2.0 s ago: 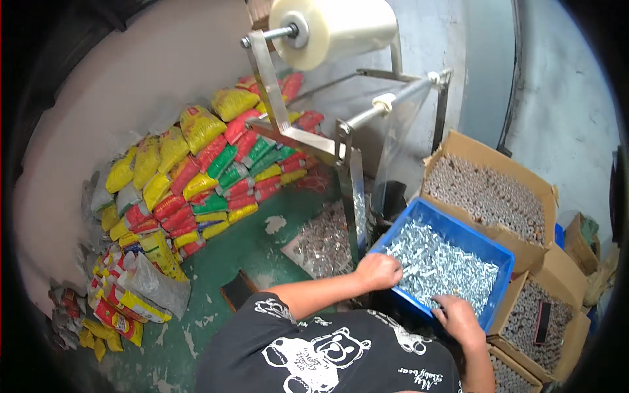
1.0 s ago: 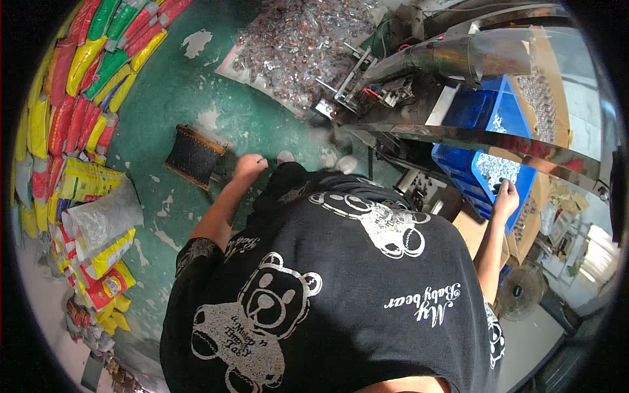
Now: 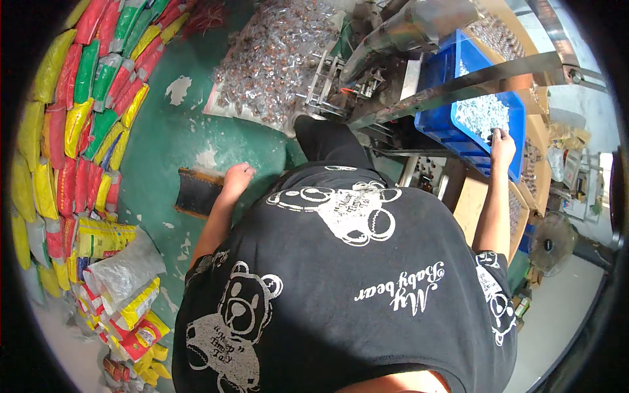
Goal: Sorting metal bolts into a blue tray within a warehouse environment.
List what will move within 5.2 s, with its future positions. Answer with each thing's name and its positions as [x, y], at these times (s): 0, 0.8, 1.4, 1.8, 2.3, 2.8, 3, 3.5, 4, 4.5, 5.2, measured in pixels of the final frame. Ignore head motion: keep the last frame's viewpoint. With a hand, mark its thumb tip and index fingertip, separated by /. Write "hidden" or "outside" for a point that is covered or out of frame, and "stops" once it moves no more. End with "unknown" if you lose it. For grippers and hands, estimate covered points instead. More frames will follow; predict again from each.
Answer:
left hand: [252, 172]/[250, 174] [259, 190]/[255, 191] [230, 165]/[230, 170] [261, 164]/[258, 165] [219, 171]/[218, 174] [256, 155]/[260, 160] [259, 201]/[256, 202] [323, 159]/[320, 160] [480, 114]/[480, 109] [468, 124]/[462, 123] [466, 125]/[456, 124]
right hand: [496, 129]/[495, 129] [495, 129]/[492, 128] [496, 126]/[495, 126] [492, 127]/[492, 127] [494, 127]/[493, 127] [491, 128]/[493, 128] [493, 127]/[492, 128] [478, 133]/[485, 116] [474, 116]/[475, 114] [485, 114]/[481, 109] [466, 86]/[464, 86]

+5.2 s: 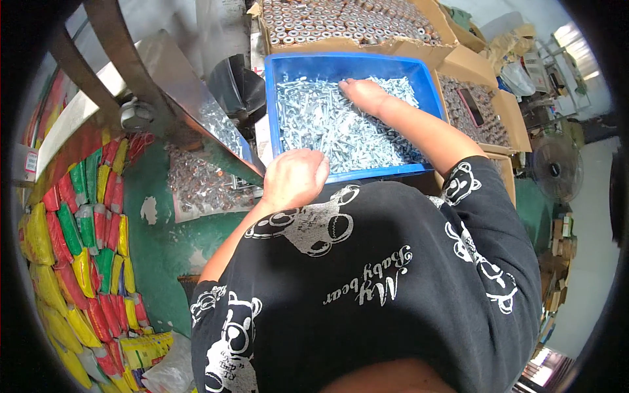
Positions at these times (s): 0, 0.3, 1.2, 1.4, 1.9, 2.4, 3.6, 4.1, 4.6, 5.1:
left hand: [325, 162]/[315, 168] [327, 160]/[314, 167] [334, 159]/[328, 163] [334, 160]/[327, 164] [326, 163]/[314, 171] [327, 160]/[314, 170] [298, 149]/[288, 156] [303, 154]/[290, 164] [300, 164]/[286, 176] [311, 165]/[298, 176]
right hand: [345, 91]/[346, 89] [385, 96]/[382, 98] [357, 87]/[356, 82] [355, 94]/[349, 88] [345, 95]/[341, 91] [332, 95]/[341, 89] [489, 184]/[488, 179] [462, 184]/[465, 177] [431, 99]/[432, 100] [436, 104]/[438, 98]

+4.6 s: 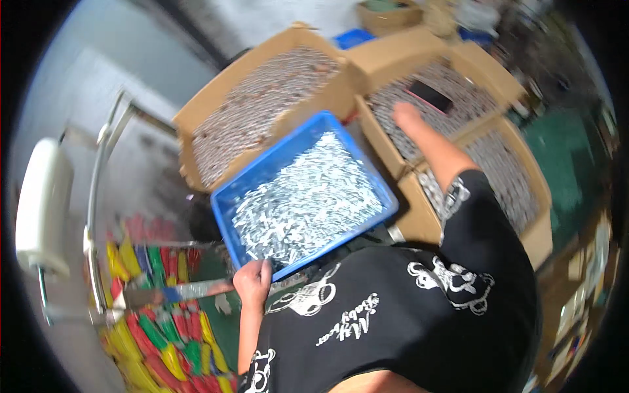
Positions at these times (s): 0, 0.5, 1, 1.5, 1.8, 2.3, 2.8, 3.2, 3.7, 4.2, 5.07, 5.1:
handful of silver bolts: hidden hidden hidden hidden hidden hidden [316, 175] [302, 166] [259, 187] [217, 209] hidden hidden
bunch of round metal rollers: hidden hidden [381, 78] [258, 144] [199, 187] hidden hidden hidden hidden hidden hidden hidden
left hand: [266, 263]/[262, 273] [272, 262]/[268, 273] [275, 262]/[271, 272] [277, 262]/[272, 270] [281, 258]/[277, 265] [269, 256]/[266, 264] [268, 256]/[266, 262] [270, 256]/[268, 261] [283, 253]/[282, 256] [278, 257]/[278, 264] [264, 253]/[261, 259] [264, 253]/[261, 259]
right hand: [394, 115]/[397, 116] [403, 117]/[402, 109] [371, 60]/[367, 60] [238, 100]/[239, 96] [198, 199]/[198, 193] [331, 189]/[310, 181] [320, 184]/[316, 178] [298, 169]/[298, 166] [313, 157]/[314, 148] [212, 203]/[215, 197] [440, 181]/[440, 169] [439, 181]/[440, 170]

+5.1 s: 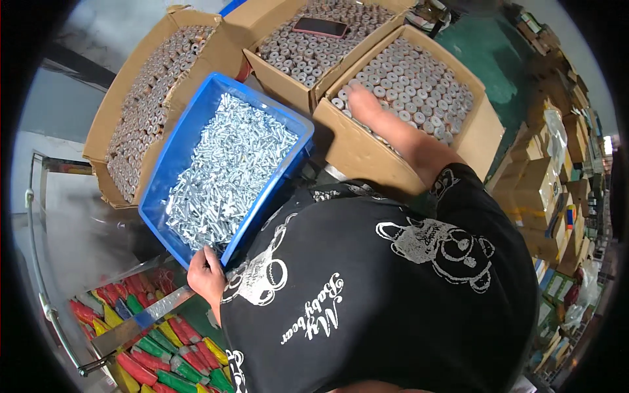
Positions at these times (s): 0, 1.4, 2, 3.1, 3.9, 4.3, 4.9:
handful of silver bolts: hidden hidden hidden hidden [224, 132] [191, 165] [149, 219]
left hand: [206, 248]/[208, 257] [213, 249]/[217, 262] [216, 247]/[220, 258] [209, 248]/[211, 258] [211, 246]/[214, 256] [215, 248]/[220, 255] [219, 246]/[223, 252]
right hand: [350, 102]/[347, 91] [195, 30]/[200, 29] [177, 44]/[184, 36] [254, 156]/[243, 150] [225, 136]/[220, 138] [218, 155]/[221, 151] [144, 220]/[147, 215]

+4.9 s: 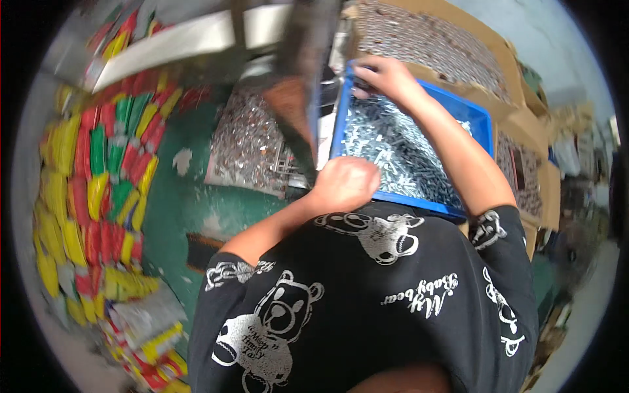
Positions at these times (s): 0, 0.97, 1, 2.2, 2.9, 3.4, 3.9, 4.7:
handful of silver bolts: hidden hidden hidden hidden hidden hidden [422, 151] [438, 126]
bunch of round metal rollers: hidden hidden hidden [525, 147] [461, 65] hidden hidden hidden
left hand: [374, 177]/[366, 181] [358, 160]/[347, 164] [359, 160]/[347, 165] [364, 174]/[351, 181] [371, 177]/[358, 183] [368, 171]/[355, 176] [363, 166]/[350, 170] [372, 170]/[359, 175]
right hand: [356, 73]/[355, 73] [464, 241]/[468, 235] [464, 242]/[467, 235] [527, 130]/[520, 129] [453, 61]/[461, 58] [417, 136]/[416, 130] [428, 164]/[426, 160] [433, 111]/[429, 119]

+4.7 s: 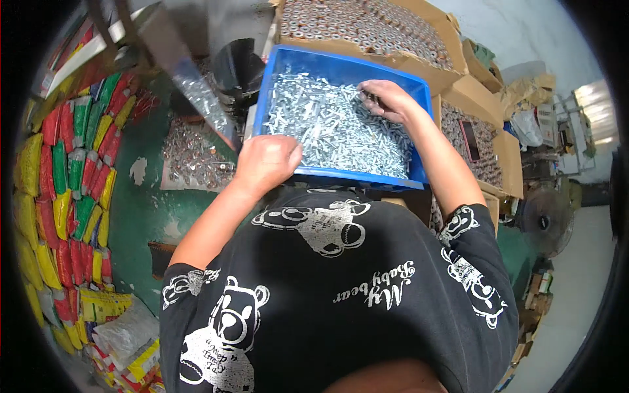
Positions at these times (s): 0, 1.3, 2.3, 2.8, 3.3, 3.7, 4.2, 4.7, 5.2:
bunch of round metal rollers: hidden hidden [461, 188] [446, 158] [439, 101] [424, 39] hidden hidden hidden
left hand: [299, 147]/[287, 155] [287, 144]/[274, 151] [283, 142]/[270, 151] [292, 152]/[276, 161] [296, 152]/[283, 159] [302, 152]/[291, 160] [299, 149]/[289, 157] [293, 144]/[279, 150] [295, 143]/[280, 151]
right hand: [364, 84]/[361, 93] [465, 169]/[462, 163] [468, 186]/[464, 181] [446, 158]/[446, 159] [438, 57]/[439, 58] [418, 38]/[427, 40] [323, 79]/[321, 64] [363, 138]/[359, 128] [362, 138]/[361, 132]

